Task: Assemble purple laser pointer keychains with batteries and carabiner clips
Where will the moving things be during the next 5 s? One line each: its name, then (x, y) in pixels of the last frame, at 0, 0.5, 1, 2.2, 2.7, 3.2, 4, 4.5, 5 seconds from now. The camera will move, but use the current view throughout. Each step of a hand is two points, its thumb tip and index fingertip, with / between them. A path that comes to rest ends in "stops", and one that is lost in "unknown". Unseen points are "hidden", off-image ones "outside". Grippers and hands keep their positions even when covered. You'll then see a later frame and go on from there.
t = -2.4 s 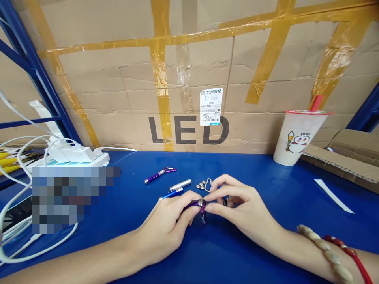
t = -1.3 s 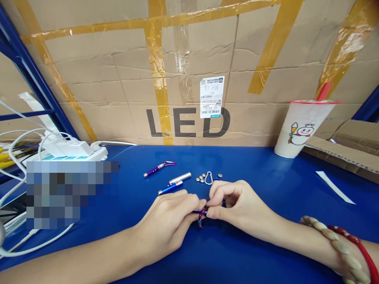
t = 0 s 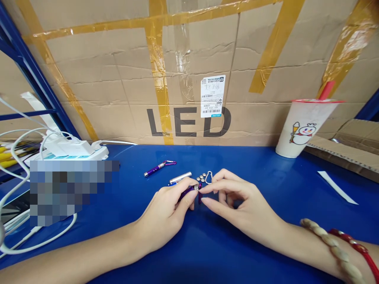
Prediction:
purple laser pointer body: (187, 192) (194, 203) (195, 208) (198, 208) (188, 197) (182, 188) (182, 192) stops
purple carabiner clip with end cap: (200, 194) (207, 201) (208, 206) (214, 224) (215, 205) (202, 189) (204, 196) (202, 202) (206, 197)
left hand: (196, 189)/(199, 198) (198, 202)/(203, 208) (202, 207)/(202, 213) (205, 208)/(208, 209) (198, 197)/(202, 196) (200, 190)/(195, 190) (202, 196)/(195, 196) (200, 192)/(192, 195) (202, 195)/(192, 197)
right hand: (205, 200)/(198, 195) (203, 203)/(206, 195) (201, 211)/(208, 204) (204, 209)/(218, 216) (205, 193)/(214, 206) (202, 190)/(196, 190) (203, 204)/(195, 200) (203, 207)/(197, 205) (201, 204)/(201, 200)

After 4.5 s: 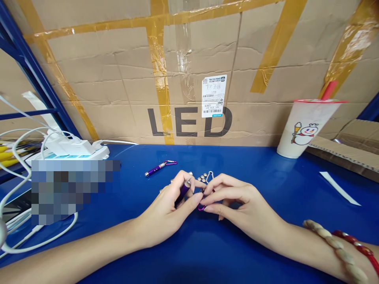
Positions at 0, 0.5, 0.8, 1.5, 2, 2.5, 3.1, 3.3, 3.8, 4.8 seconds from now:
purple carabiner clip with end cap: (203, 203) (207, 197) (208, 192) (205, 201) (202, 197) (208, 189) (200, 186) (200, 187) (203, 190) (200, 195)
left hand: (201, 192)/(194, 195) (203, 195)/(193, 198) (205, 201)/(195, 197) (199, 189)/(188, 191) (205, 197)/(190, 191) (202, 193)/(190, 198) (201, 191)/(188, 193) (202, 193)/(190, 193) (198, 190)/(190, 194) (195, 192)/(188, 197)
right hand: (204, 208)/(199, 206) (202, 205)/(202, 200) (207, 192)/(199, 189) (202, 197)/(197, 196) (200, 201)/(202, 203) (204, 192)/(208, 190) (204, 192)/(194, 189) (206, 190)/(195, 184) (206, 193)/(195, 182) (203, 201)/(192, 195)

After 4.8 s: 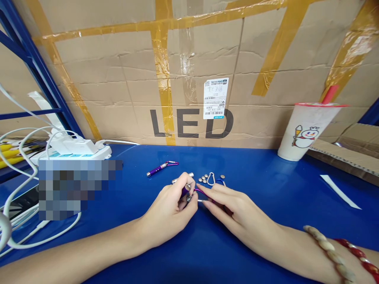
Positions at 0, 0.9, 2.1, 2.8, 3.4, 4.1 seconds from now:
purple laser pointer body: (184, 192) (190, 202) (180, 195) (184, 196) (182, 193) (187, 198)
purple carabiner clip with end cap: (202, 195) (205, 204) (205, 189) (203, 192) (202, 187) (205, 193)
left hand: (196, 192)/(189, 197) (201, 199)/(196, 206) (199, 193)/(187, 196) (209, 201)/(191, 199) (200, 192)/(190, 197) (202, 200)/(192, 203)
right hand: (204, 201)/(193, 195) (205, 210)/(201, 213) (213, 193)/(197, 184) (209, 197)/(193, 192) (207, 195)/(192, 181) (208, 197)/(209, 209)

